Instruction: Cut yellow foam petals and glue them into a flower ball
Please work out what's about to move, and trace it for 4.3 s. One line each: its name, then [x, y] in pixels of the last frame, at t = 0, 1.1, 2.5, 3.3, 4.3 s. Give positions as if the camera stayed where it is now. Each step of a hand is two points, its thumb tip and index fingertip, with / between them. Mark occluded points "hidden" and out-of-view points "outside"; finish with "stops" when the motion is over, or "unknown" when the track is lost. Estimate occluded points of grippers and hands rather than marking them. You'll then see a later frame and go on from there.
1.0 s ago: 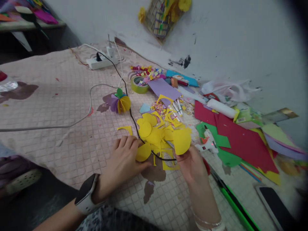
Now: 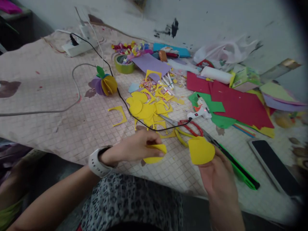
yellow foam petal: [201, 151] [190, 159] [186, 155] stops
yellow foam petal: [155, 154] [168, 166] [177, 109] [177, 111] [181, 112]
left hand: [166, 156]/[159, 154] [151, 180]/[166, 175] [184, 120]/[174, 125] [176, 117]/[174, 125] [174, 123]/[172, 124]
right hand: [202, 151]/[205, 147] [200, 159]/[198, 156] [177, 111]/[179, 118] [179, 117]/[180, 121] [181, 116]/[183, 122]

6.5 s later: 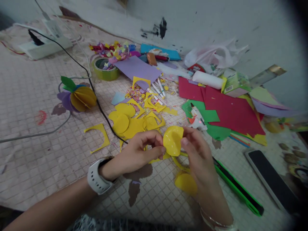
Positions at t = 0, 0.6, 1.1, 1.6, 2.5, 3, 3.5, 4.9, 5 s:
yellow foam petal: [173, 141] [171, 144] [161, 150] [168, 147] [162, 147] [162, 146] [162, 147] [164, 173] [164, 170]
left hand: [167, 150]/[163, 151] [167, 151]/[162, 157] [164, 145]/[164, 148] [166, 148]/[164, 153] [166, 147]/[162, 151] [166, 147]/[161, 152] [166, 147]/[162, 151] [161, 178]/[150, 182] [159, 176]/[148, 180]
right hand: [178, 138]/[178, 133] [173, 140]/[173, 147] [164, 149]/[167, 152] [172, 142]/[170, 143] [167, 146]/[163, 148] [167, 147]/[164, 147] [167, 146]/[164, 147] [201, 135]/[201, 139] [197, 131]/[200, 142]

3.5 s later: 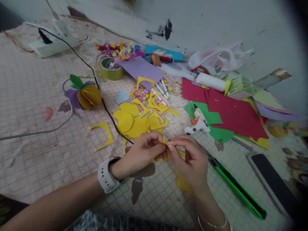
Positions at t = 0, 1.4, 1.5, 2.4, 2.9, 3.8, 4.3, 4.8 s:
yellow foam petal: [184, 184] [184, 184] [184, 184] [187, 183] [166, 169] [169, 171] [174, 164] [176, 161]
yellow foam petal: [166, 146] [167, 173] [167, 170] [166, 169] [160, 166] [159, 170] [163, 167] [166, 163]
left hand: [171, 146]/[166, 150] [164, 177]/[153, 180] [162, 175]/[151, 179] [161, 179]/[164, 160] [159, 181]/[156, 160] [160, 175]/[158, 162] [159, 177]/[153, 164] [160, 174]/[151, 166]
right hand: [171, 146]/[168, 147] [205, 136]/[204, 141] [201, 132]/[203, 143] [191, 190]/[190, 197] [168, 173]/[172, 191] [168, 187]/[165, 186] [171, 175]/[169, 178] [170, 174]/[170, 173]

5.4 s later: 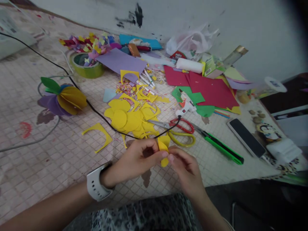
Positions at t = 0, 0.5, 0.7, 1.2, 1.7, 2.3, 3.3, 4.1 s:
yellow foam petal: [165, 148] [163, 154] [163, 154] [164, 152] [175, 145] [168, 136] [179, 139] [171, 143]
yellow foam petal: [163, 155] [162, 157] [162, 157] [162, 156] [158, 145] [158, 139] [163, 141] [158, 140]
left hand: [168, 154]/[159, 160] [168, 155]/[156, 162] [168, 155]/[156, 161] [167, 155]/[158, 161] [159, 145]/[154, 152] [162, 145]/[160, 152] [162, 141]/[164, 147] [162, 143]/[165, 147]
right hand: [167, 155]/[164, 157] [164, 163]/[164, 156] [164, 161]/[164, 155] [165, 158]/[163, 158] [180, 148]/[181, 149] [161, 154]/[162, 155] [176, 139]/[180, 142] [166, 140]/[169, 143]

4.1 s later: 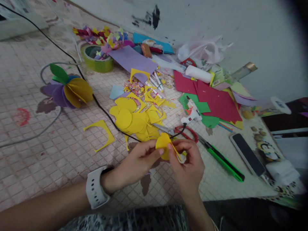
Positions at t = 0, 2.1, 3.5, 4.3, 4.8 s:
yellow foam petal: [177, 151] [168, 160] [154, 149] [157, 150] [158, 151]
yellow foam petal: [163, 146] [163, 144] [158, 143] [159, 145] [161, 146]
left hand: [169, 151]/[170, 155] [166, 148]/[169, 153] [164, 151]/[167, 149] [165, 151]/[164, 155] [161, 149]/[165, 151]
right hand: [172, 148]/[175, 152] [173, 155]/[175, 150] [172, 152]/[173, 145] [169, 152]/[170, 143] [170, 149]/[170, 150]

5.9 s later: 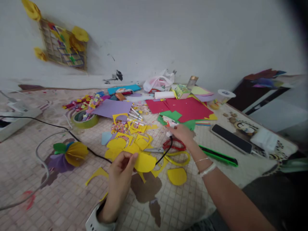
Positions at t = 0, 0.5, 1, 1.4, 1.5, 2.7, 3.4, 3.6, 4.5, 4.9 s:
yellow foam petal: [144, 162] [130, 150] [156, 135] [156, 133] [156, 133] [154, 137] [154, 137] [154, 137] [156, 130] [157, 130]
white hot glue gun: [171, 124] [183, 114] [190, 119] [185, 125] [188, 124] [169, 129] [170, 129] [166, 129] [171, 125] [170, 123]
green foam strip: [175, 116] [184, 97] [192, 102] [180, 108] [174, 97] [147, 115] stops
left hand: [138, 155]/[135, 162] [127, 142]/[124, 142] [154, 124]/[155, 125] [177, 103]/[172, 107] [170, 98]/[167, 101] [154, 148]/[155, 142] [154, 148]/[154, 144] [154, 148]/[154, 143] [152, 135]/[154, 135] [151, 135]/[154, 135]
right hand: [168, 128]/[173, 134] [176, 116]/[175, 124] [184, 129]/[182, 136] [181, 135]/[181, 143] [184, 135]/[183, 144] [169, 140]/[175, 146] [170, 139]/[179, 147] [167, 140]/[176, 147] [171, 136]/[179, 144] [171, 133]/[178, 140]

